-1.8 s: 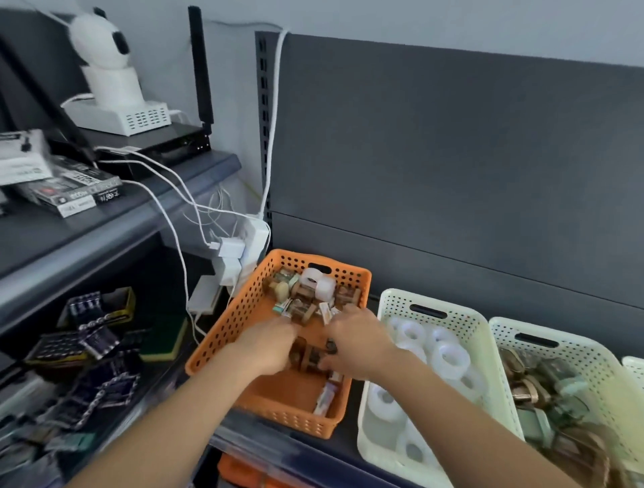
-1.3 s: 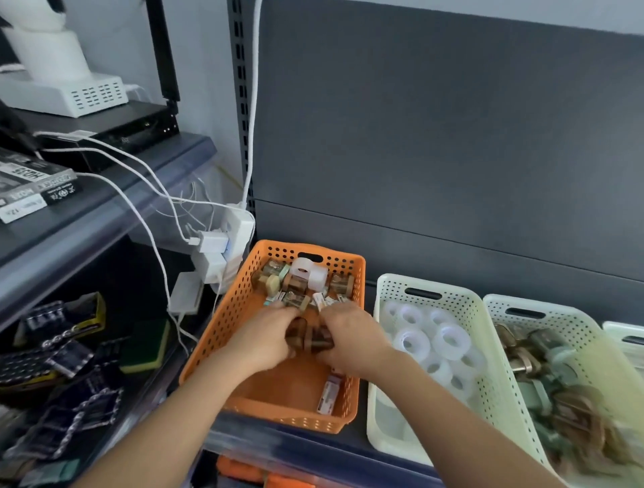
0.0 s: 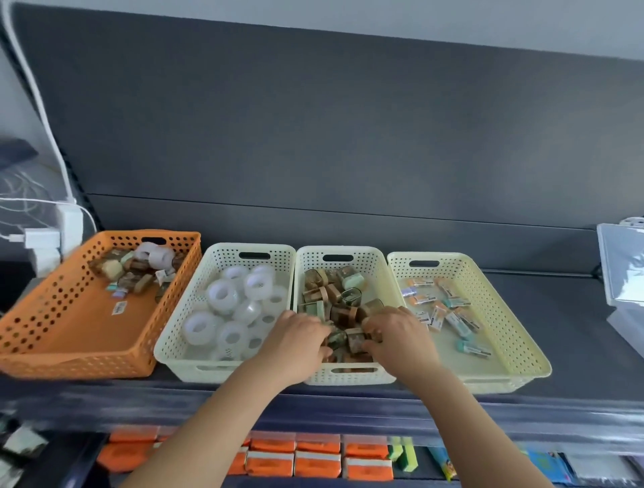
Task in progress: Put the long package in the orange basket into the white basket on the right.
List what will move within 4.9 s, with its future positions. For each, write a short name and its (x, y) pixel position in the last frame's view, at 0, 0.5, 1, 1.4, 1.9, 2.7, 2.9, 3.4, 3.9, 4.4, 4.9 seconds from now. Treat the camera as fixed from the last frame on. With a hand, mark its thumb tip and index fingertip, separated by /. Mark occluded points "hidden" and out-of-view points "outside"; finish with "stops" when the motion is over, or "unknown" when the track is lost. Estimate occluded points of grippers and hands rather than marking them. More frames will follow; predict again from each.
green pencil sharpener: hidden (166, 292) (166, 292) (159, 291) (153, 259) (354, 303) hidden hidden hidden hidden hidden
brown pencil sharpener: hidden hidden hidden (141, 284) (138, 269) (331, 297) hidden hidden hidden hidden hidden
left hand: (336, 346)/(336, 321) (248, 299)/(254, 289) (120, 290)/(125, 277) (123, 304)/(138, 269) (145, 271)/(143, 250) (328, 305)/(332, 267) (325, 318)/(342, 283) (268, 292)/(278, 284) (132, 289)/(138, 284) (113, 302)/(126, 278) (110, 305)/(126, 288)
right hand: (362, 334)/(360, 326) (296, 303)/(293, 292) (148, 284)/(156, 272) (158, 292)/(168, 281) (143, 269)/(154, 248) (350, 310)/(351, 284) (363, 316)/(359, 302) (320, 291)/(317, 284) (165, 277)/(171, 274) (164, 292)/(161, 282) (164, 278)/(157, 266)

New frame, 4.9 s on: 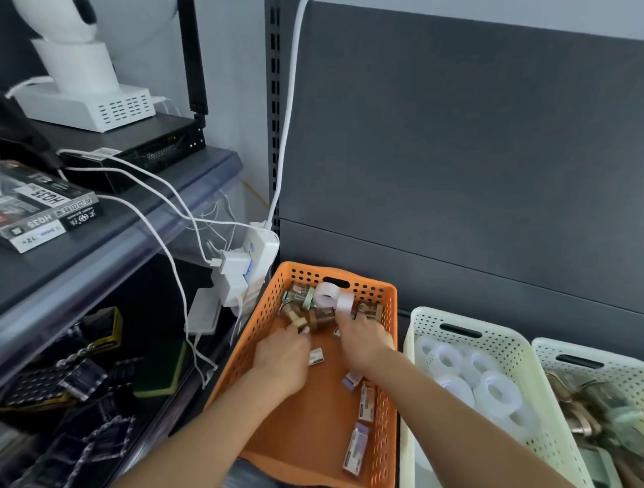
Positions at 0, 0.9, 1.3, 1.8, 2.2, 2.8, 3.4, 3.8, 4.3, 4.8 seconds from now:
long purple-and-white eraser packages: (304, 331) (408, 346) outside outside outside hidden hidden hidden hidden hidden
long white-and-teal eraser packages: (338, 331) (435, 337) outside outside outside hidden hidden hidden hidden hidden
bunch of long orange and teal eraser packages: hidden hidden hidden hidden hidden hidden (369, 413) (369, 413) (348, 354) (343, 371)
left hand: (293, 356)/(305, 333) (404, 364)/(401, 352) outside outside outside (586, 432)/(577, 408) (311, 367)/(319, 349) (322, 378)/(323, 357) (313, 398)/(300, 387) (361, 429)/(330, 389)
right hand: (353, 336)/(341, 315) (430, 337)/(420, 338) outside outside outside outside/(624, 408) (367, 379)/(359, 355) (364, 381)/(361, 376) (351, 359)/(343, 331) (339, 383)/(334, 339)

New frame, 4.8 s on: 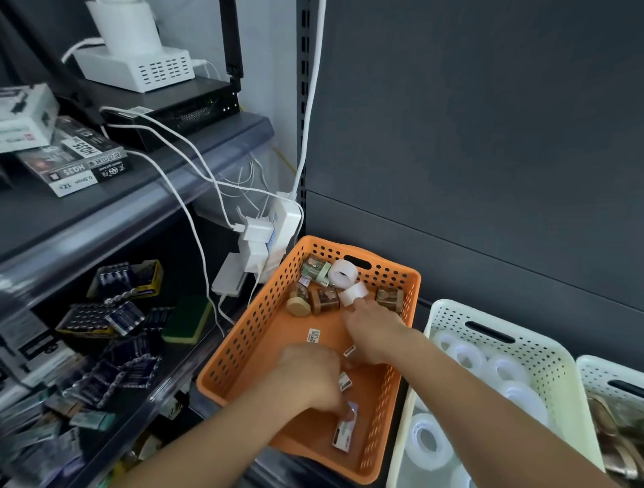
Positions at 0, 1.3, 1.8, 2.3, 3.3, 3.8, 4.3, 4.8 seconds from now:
bunch of long purple eraser packages: (345, 427) (307, 330) (437, 348) outside hidden hidden hidden hidden
bunch of long orange and teal eraser packages: (350, 352) (337, 345) (484, 355) outside hidden hidden hidden hidden
left hand: (358, 411)/(336, 367) (319, 345)/(323, 334) (452, 349)/(453, 336) outside outside (428, 370)/(428, 357) (298, 304)/(311, 286) (309, 305)/(313, 293)
right hand: (345, 363)/(348, 319) (332, 344)/(339, 341) (472, 342)/(485, 315) outside outside (516, 403)/(500, 368) (349, 317)/(336, 297) (328, 307)/(330, 290)

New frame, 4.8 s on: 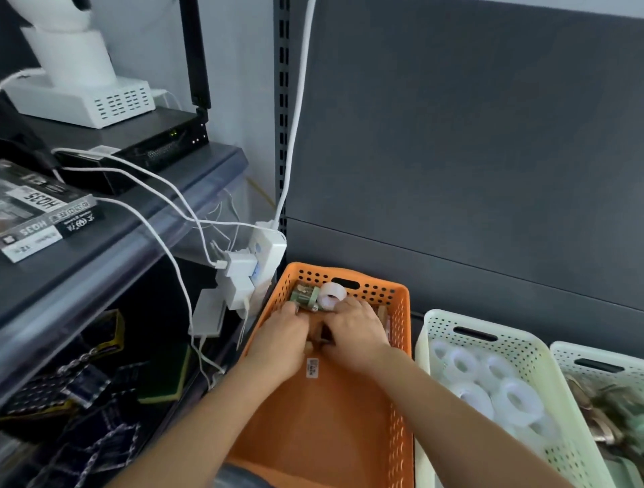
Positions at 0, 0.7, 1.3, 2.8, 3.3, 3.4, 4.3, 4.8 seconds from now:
dark brown pencil sharpener: (322, 330) (603, 394) hidden hidden hidden hidden hidden hidden
clear tape roll: (331, 296) (331, 296) (331, 296) (336, 302) (414, 290) (445, 311) (479, 447) hidden
clear tape roll: (346, 313) (346, 313) (346, 313) (351, 319) (440, 303) (477, 318) (517, 444) hidden
left hand: (306, 335)/(307, 322) (563, 394)/(556, 349) (622, 455)/(629, 405) (331, 296)/(332, 294) (419, 303)/(412, 290) (449, 327)/(441, 312) (511, 468)/(500, 436) (344, 352)/(340, 319)
right hand: (326, 334)/(324, 315) (587, 402)/(590, 374) outside (362, 312)/(357, 313) (446, 317)/(445, 309) (485, 334)/(484, 324) (519, 448)/(510, 415) (409, 364)/(403, 351)

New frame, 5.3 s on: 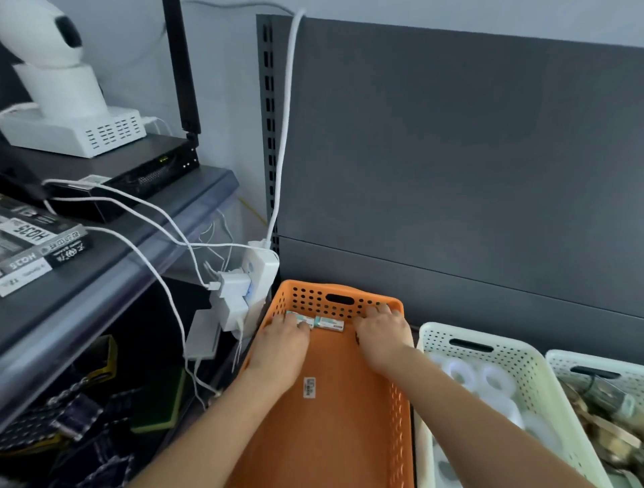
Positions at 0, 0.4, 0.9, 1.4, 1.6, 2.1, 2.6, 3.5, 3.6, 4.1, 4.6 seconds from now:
green-capped pencil sharpener: (317, 327) (324, 323) (478, 354) hidden hidden hidden hidden hidden hidden hidden hidden
brown pencil sharpener: (368, 327) (361, 320) (541, 374) hidden hidden hidden hidden hidden hidden hidden hidden
long teal and purple eraser packages: (300, 319) (300, 319) (300, 319) (300, 319) (300, 319) (300, 319) (300, 319) (323, 335) stops
long teal eraser packages: (329, 324) (329, 324) (329, 324) (329, 324) (329, 324) (329, 324) (329, 324) (333, 325) (334, 348) (338, 341) (347, 335)
left hand: (288, 340)/(302, 325) (327, 327)/(328, 301) (485, 362)/(486, 326) outside outside/(617, 430) (554, 429)/(551, 409) (319, 375)/(323, 366) (302, 344)/(311, 329) (299, 344)/(311, 320) (319, 347)/(311, 335) (325, 356)/(333, 318)
right hand: (364, 330)/(358, 321) (355, 324)/(360, 313) (519, 383)/(534, 350) outside outside (634, 437)/(606, 408) (412, 360)/(408, 353) (356, 339)/(340, 320) (346, 343)/(327, 316) (335, 354)/(338, 323) (344, 334)/(345, 326)

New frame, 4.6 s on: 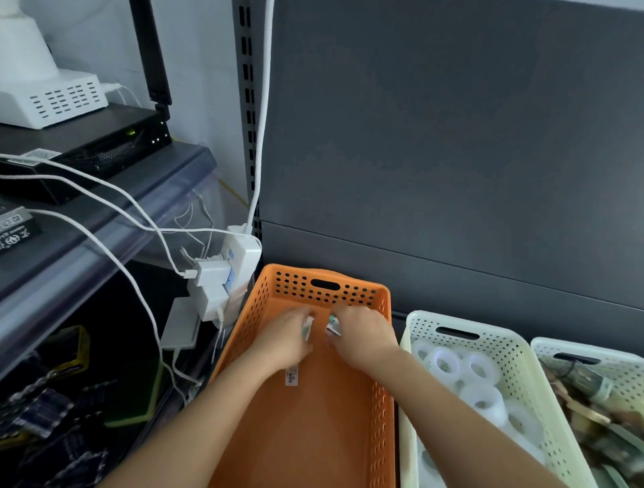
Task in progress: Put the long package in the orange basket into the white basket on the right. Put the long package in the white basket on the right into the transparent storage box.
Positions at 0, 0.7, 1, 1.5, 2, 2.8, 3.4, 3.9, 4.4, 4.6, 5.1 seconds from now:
long teal and purple eraser packages: (307, 327) (555, 385) outside outside hidden hidden hidden hidden hidden hidden hidden
long teal eraser packages: (333, 325) (632, 425) outside outside hidden hidden hidden hidden hidden hidden hidden
left hand: (310, 346)/(319, 306) (573, 408)/(566, 344) outside outside outside outside outside outside outside outside outside
right hand: (330, 324)/(331, 315) (613, 413)/(617, 396) outside outside outside outside outside outside outside outside outside

